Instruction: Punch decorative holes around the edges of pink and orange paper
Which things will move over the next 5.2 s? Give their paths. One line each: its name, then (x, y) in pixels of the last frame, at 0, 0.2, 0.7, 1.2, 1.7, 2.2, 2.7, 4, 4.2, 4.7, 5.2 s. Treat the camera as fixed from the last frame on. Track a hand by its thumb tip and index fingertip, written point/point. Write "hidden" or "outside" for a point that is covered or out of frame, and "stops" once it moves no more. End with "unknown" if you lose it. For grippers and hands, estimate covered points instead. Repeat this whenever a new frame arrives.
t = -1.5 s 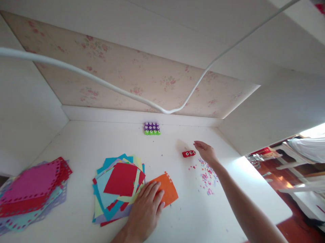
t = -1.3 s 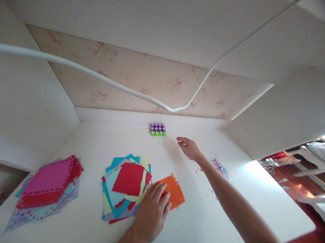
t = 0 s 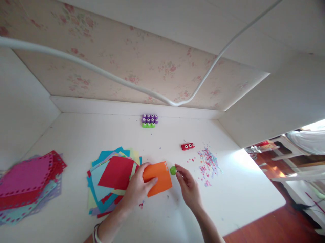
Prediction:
green craft punch: (173, 171) (172, 171) (170, 171) (170, 172) (170, 173) (169, 174) (169, 172) (165, 176) (164, 175) (163, 173) (162, 171)
left hand: (155, 177)/(151, 165) (154, 176)/(149, 163) (154, 177)/(149, 162) (154, 177)/(149, 163) (154, 177)/(150, 163) (154, 177)/(149, 162) (153, 175)/(148, 162) (163, 191)/(164, 182) stops
right hand: (178, 174)/(175, 169) (176, 174)/(174, 170) (175, 174)/(173, 169) (174, 175)/(172, 171) (174, 176)/(171, 172) (174, 176)/(171, 173) (175, 177)/(172, 174) (172, 184)/(167, 177) (172, 183)/(166, 176) (170, 184)/(165, 175) (168, 179)/(162, 182)

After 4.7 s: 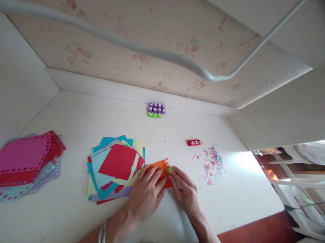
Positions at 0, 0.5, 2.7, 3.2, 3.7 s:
green craft punch: (170, 171) (169, 169) (203, 136) stops
right hand: (173, 179)/(169, 170) (172, 175)/(166, 177) (203, 135)/(204, 134) (189, 127)/(188, 124) (161, 119)/(157, 115)

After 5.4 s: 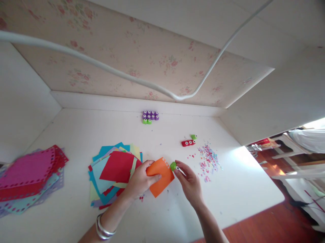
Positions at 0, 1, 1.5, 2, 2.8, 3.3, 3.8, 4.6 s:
green craft punch: (173, 166) (168, 170) (168, 172) (167, 172) (168, 172) (178, 164) (190, 134) (189, 137)
right hand: (176, 170)/(176, 165) (171, 175)/(169, 171) (171, 179)/(166, 173) (170, 179)/(165, 174) (172, 177)/(168, 171) (180, 165)/(177, 163) (192, 134)/(191, 135) (196, 132)/(194, 134)

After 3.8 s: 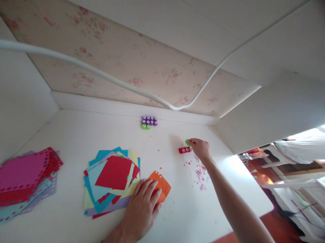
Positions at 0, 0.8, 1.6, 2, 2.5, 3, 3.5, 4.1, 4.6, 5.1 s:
orange paper sheet: (161, 185) (161, 185) (161, 185) (161, 185) (157, 185) (148, 174) (152, 173) stops
green craft punch: (148, 127) (148, 127) (148, 127) (148, 127) (151, 138) (171, 164) (167, 176) stops
left hand: (158, 202)/(162, 190) (157, 203)/(162, 191) (157, 203)/(162, 191) (156, 202)/(161, 192) (147, 199)/(158, 185) (147, 181)/(145, 166) (152, 182)/(152, 178) stops
right hand: (189, 141)/(188, 142) (193, 139)/(191, 142) (187, 138)/(185, 138) (154, 131)/(151, 126) (153, 138)/(151, 137) (173, 163)/(171, 160) (170, 175)/(169, 173) (169, 173)/(166, 171) stops

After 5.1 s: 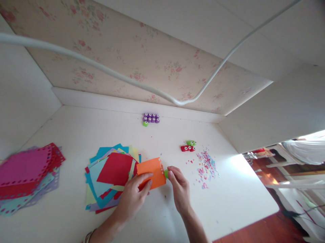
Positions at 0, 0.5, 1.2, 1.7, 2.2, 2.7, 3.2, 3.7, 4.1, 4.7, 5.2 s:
green craft punch: (167, 173) (164, 173) (164, 178) (164, 180) (164, 180) (163, 181) (164, 180) (171, 181) (171, 179) (186, 142) (185, 143)
left hand: (151, 180)/(153, 176) (151, 181)/(153, 176) (157, 192)/(157, 178) stops
right hand: (170, 172)/(167, 171) (166, 173)/(163, 171) (169, 171)/(164, 169) (166, 174)/(162, 175) (166, 175)/(162, 176) (166, 177)/(161, 175) (165, 177)/(160, 174) (177, 176)/(174, 175) (175, 180)/(171, 180) (189, 141)/(185, 143) (160, 132)/(155, 128)

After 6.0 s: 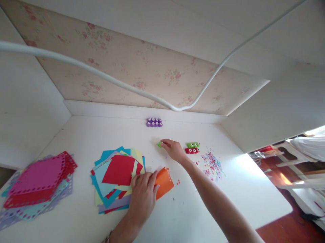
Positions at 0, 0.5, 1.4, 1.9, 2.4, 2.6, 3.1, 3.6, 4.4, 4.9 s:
green craft punch: (160, 144) (179, 168) (174, 173) (174, 173) (174, 174) (173, 175) (172, 178) stops
left hand: (156, 183)/(159, 172) (156, 181)/(157, 169) (156, 181)/(160, 178) (156, 180)/(159, 177) (155, 180)/(158, 176) (155, 180)/(159, 176) (161, 188)/(162, 178) (166, 197)/(167, 187) stops
right hand: (162, 144)/(160, 143) (182, 168)/(179, 164) (176, 174)/(175, 170) (176, 175)/(175, 170) (175, 177)/(173, 173) (174, 179)/(172, 174) (175, 177)/(172, 174) (174, 176)/(170, 175) (174, 177)/(171, 177) (175, 171)/(171, 170)

